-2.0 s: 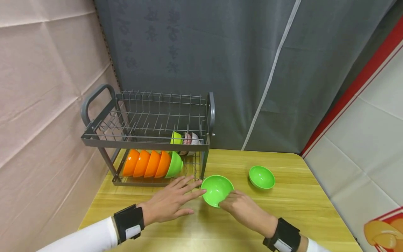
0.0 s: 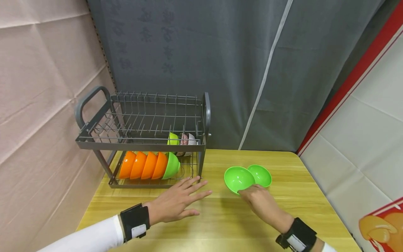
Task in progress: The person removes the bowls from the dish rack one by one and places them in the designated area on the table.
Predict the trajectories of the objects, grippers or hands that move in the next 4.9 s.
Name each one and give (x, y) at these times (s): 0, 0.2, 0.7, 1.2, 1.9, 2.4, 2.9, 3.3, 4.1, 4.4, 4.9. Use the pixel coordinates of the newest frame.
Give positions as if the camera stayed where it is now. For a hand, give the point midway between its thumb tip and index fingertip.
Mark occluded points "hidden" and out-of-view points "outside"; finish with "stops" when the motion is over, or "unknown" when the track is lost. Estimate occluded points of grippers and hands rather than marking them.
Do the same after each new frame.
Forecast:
green plastic bowl: (239, 179) (245, 175) (255, 171) (261, 172) stops
right hand: (244, 198) (248, 195) (258, 190) (262, 186) (261, 186) (259, 185) (253, 183) (244, 185) (231, 191) (227, 194) (221, 197)

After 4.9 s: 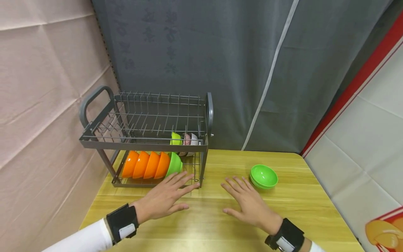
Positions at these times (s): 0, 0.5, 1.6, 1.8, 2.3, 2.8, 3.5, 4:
green plastic bowl: (175, 163) (175, 163) (175, 163) (175, 163) (175, 163) (174, 165) (174, 166) (179, 171)
left hand: (195, 197) (190, 195) (177, 181) (175, 174) (174, 166) (173, 164) (169, 169) (174, 173)
right hand: (223, 198) (215, 200) (204, 204) unknown

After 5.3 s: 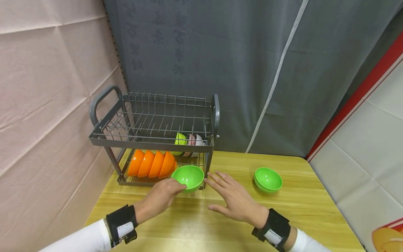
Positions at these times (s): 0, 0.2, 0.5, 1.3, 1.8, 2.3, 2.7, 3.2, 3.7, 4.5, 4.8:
green plastic bowl: (188, 178) (189, 180) (189, 181) (190, 183) (191, 184) (193, 185) (194, 186) (195, 188) (195, 189) (203, 190) (205, 189)
left hand: (185, 192) (185, 197) (185, 199) (186, 200) (186, 200) (186, 203) (188, 204) (192, 206) (192, 206) (194, 205) (196, 205)
right hand: (207, 194) (206, 194) (202, 195) (193, 198) (195, 200) (202, 208) (203, 208) (202, 210) (203, 211) (211, 212) (214, 212)

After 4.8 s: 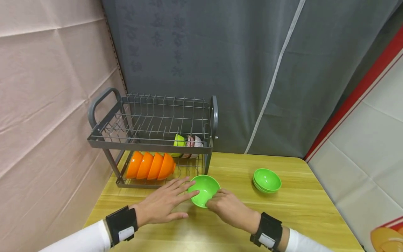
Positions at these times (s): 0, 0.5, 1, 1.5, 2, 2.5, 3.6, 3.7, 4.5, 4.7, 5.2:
green plastic bowl: (204, 190) (212, 190) (221, 189) (226, 190) (230, 192) (238, 186) (268, 175) stops
left hand: (195, 206) (199, 205) (203, 204) (208, 203) unknown
right hand: (213, 213) (220, 212) (231, 211) (234, 213) (237, 216) (244, 208) (270, 191) (271, 192) (264, 188) (262, 186) (249, 186)

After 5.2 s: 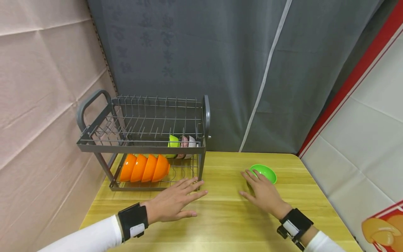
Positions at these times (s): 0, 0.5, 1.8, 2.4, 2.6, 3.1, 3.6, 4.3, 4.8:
right hand: (243, 184) (230, 189) (203, 199) (197, 200) (194, 200) stops

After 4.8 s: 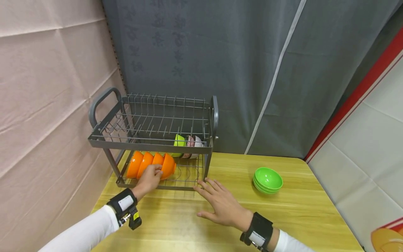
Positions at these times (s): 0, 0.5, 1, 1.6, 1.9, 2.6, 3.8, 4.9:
orange plastic bowl: (168, 167) (169, 166) (175, 166) (176, 167) (174, 170) (176, 174) (179, 175) (184, 179)
left hand: (162, 171) (164, 169) (170, 168) (171, 174) (170, 178) (171, 187) (171, 192) (177, 195)

